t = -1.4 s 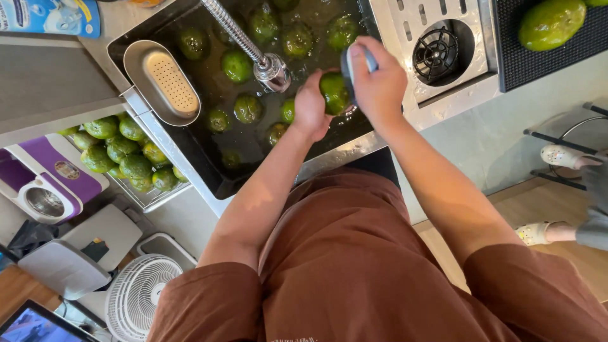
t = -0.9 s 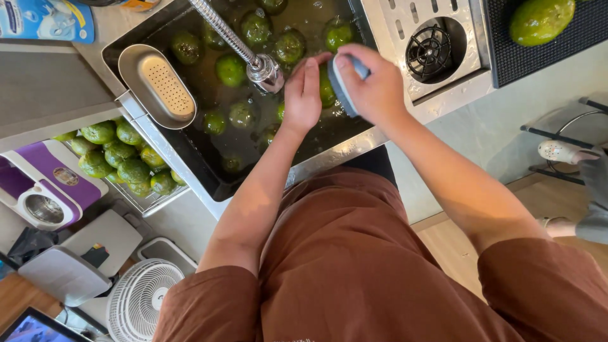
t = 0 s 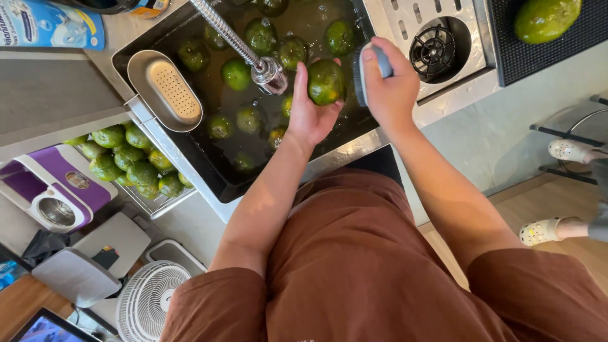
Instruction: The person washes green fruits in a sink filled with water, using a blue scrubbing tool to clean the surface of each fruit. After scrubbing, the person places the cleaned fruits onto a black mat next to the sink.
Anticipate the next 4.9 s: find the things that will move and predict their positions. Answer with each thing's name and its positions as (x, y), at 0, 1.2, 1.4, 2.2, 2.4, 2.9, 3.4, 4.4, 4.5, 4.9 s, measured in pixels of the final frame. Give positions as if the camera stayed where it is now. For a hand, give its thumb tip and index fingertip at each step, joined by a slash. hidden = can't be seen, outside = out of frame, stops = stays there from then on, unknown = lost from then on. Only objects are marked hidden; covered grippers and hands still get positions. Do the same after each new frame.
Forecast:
blue scrubbing brush: (371, 71) (368, 103) (339, 82) (344, 77) (361, 51) (434, 27) (447, 13) (354, 68) (348, 76) (427, 31)
green citrus fruit: (326, 83) (320, 88) (325, 100) (333, 94) (344, 93) (337, 81) (322, 96) (337, 86) (337, 96) (349, 86)
left hand: (303, 62)/(322, 61) (305, 62)/(321, 68) (321, 68)/(330, 70) (327, 62)/(342, 58) (330, 65)/(341, 61) (315, 59)/(342, 55) (316, 79)/(304, 104) (327, 62)/(341, 70) (328, 67)/(332, 84) (334, 68)/(349, 65)
right hand: (365, 58)/(365, 47) (368, 89)/(368, 77) (334, 66)/(337, 57) (338, 68)/(339, 56) (355, 47)/(355, 37) outside/(467, 3) outside (349, 60)/(349, 46) (345, 62)/(342, 52) (437, 12)/(452, 14)

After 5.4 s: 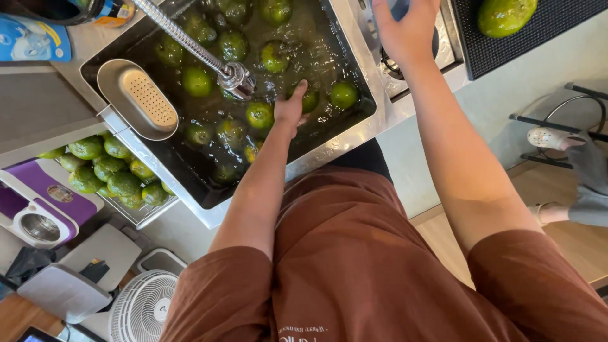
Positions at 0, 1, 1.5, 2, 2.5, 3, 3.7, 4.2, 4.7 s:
blue scrubbing brush: (395, 22) (394, 9) (394, 9) (394, 9) (398, 1) (315, 84) (316, 56) (303, 82) (297, 91)
green citrus fruit: (306, 98) (336, 109) (326, 81) (330, 74) (308, 107) (307, 106) (307, 99) (293, 88) (288, 101)
left hand: (304, 80)/(289, 97) (355, 97)/(326, 86) (342, 83)/(319, 72) (311, 66)/(320, 60) (318, 97)/(295, 103) (295, 80)/(300, 74) (292, 77)/(303, 75) (282, 67)/(294, 61) (283, 74)/(296, 69)

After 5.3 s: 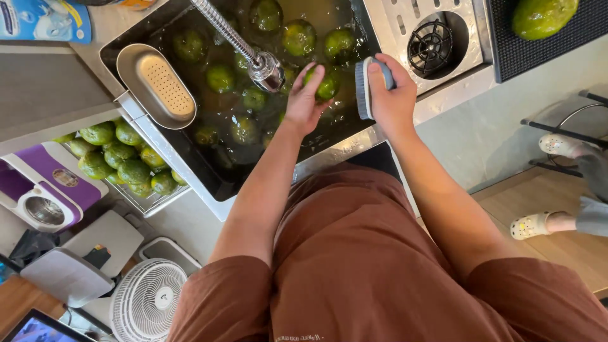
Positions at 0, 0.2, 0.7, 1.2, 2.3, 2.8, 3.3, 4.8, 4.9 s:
blue scrubbing brush: (371, 85) (379, 95) (342, 101) (342, 51) (357, 86) (333, 93) (324, 68) outside outside
green citrus fruit: (323, 83) (325, 97) (328, 85) (328, 84) (321, 97) (299, 95) (314, 91) (347, 92) (344, 94)
left hand: (320, 69)/(316, 62) (326, 80)/(313, 85) (311, 60)/(331, 67) (316, 56)/(329, 63) (311, 86)/(318, 81) (287, 81)/(295, 77) (301, 65)/(310, 57) (329, 77)/(345, 60) (329, 73)/(348, 63)
right hand: (374, 66)/(375, 58) (380, 78)/(381, 69) (342, 88)/(340, 75) (335, 45)/(336, 34) (350, 91)/(363, 72) (328, 85)/(326, 66) (316, 58)/(316, 45) outside outside

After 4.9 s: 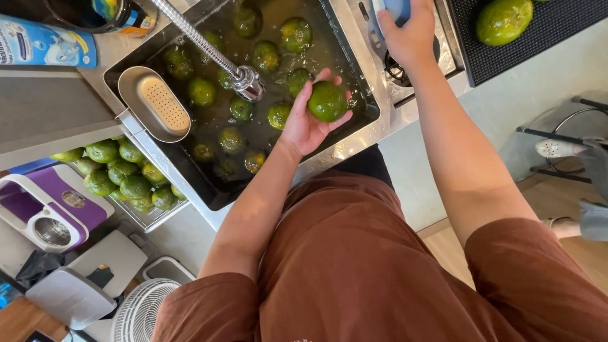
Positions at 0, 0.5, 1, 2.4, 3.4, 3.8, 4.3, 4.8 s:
blue scrubbing brush: (391, 13) (392, 6) (392, 6) (392, 6) (344, 91) (310, 99) (304, 79) (333, 82)
green citrus fruit: (327, 101) (313, 101) (364, 68) hidden hidden hidden hidden hidden
green citrus fruit: hidden hidden hidden (250, 153) (300, 104) (306, 113) (300, 108) (300, 100)
left hand: (311, 82)/(329, 73) (309, 84)/(300, 103) (299, 77)/(311, 88) (268, 111)/(226, 116) (284, 94)/(296, 92) (296, 90)/(306, 94) (285, 89)/(290, 85) (285, 84)/(296, 87)
right hand: (383, 12)/outside (363, 112)/(373, 87) (342, 89)/(358, 31) outside (341, 76)/(343, 64) (305, 81)/(308, 77) (292, 71)/(290, 68) (326, 80)/(333, 73)

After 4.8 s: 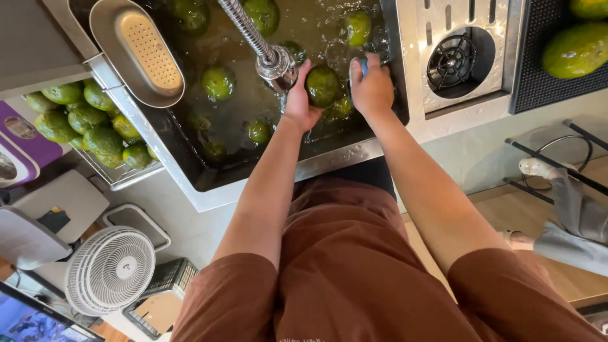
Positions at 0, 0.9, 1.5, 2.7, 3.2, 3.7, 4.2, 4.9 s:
blue scrubbing brush: (362, 68) (329, 68) (366, 99) (344, 49) (378, 72) (367, 55) (388, 73) (366, 58)
green citrus fruit: (323, 85) (320, 90) (313, 71) (332, 87) (332, 52) (342, 72) (346, 60) (336, 70)
left hand: (310, 64)/(320, 67) (321, 54)/(330, 61) (305, 50)/(304, 54) (332, 48)/(336, 45) (321, 21)/(334, 12) (339, 37)/(347, 34) (333, 35)/(347, 39) (325, 49)/(323, 40)
right hand: (356, 66)/(364, 58) (325, 57)/(324, 45) (364, 82)/(365, 74) (344, 28)/(350, 18) (390, 55)/(392, 38) (377, 37)/(382, 25) (404, 57)/(412, 41) (379, 46)/(384, 33)

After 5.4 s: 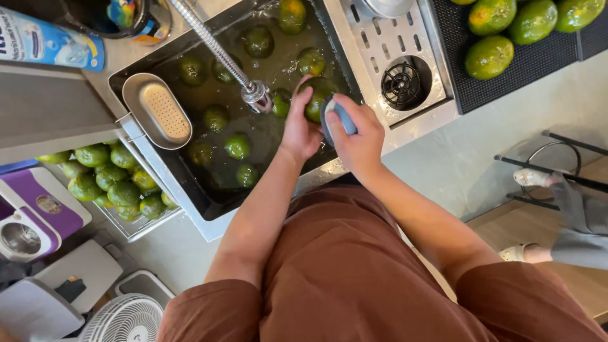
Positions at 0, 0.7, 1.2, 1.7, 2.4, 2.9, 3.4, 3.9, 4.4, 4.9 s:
blue scrubbing brush: (336, 121) (347, 98) (349, 119) (326, 109) (330, 119) (330, 94) (362, 93) (332, 93) (344, 99) (352, 101)
green citrus fruit: (319, 99) (324, 114) (303, 126) (290, 121) (308, 95) (308, 90) (319, 92) (313, 93) (328, 100) (322, 108)
left hand: (309, 87)/(308, 76) (315, 87)/(325, 88) (317, 129)/(293, 114) (282, 108)/(286, 107) (305, 74)/(302, 73) (310, 71)/(309, 70) (305, 76)/(318, 75) (298, 75)/(320, 74) (318, 73)/(333, 73) (315, 87)/(318, 83)
right hand: (333, 106)/(339, 92) (339, 87)/(345, 74) (339, 124)/(353, 104) (323, 119)/(329, 102) (320, 98)/(322, 92) (331, 76)/(331, 66) (359, 78)/(359, 66) (326, 77)/(328, 68) (338, 83)/(338, 72) (350, 78)/(349, 69)

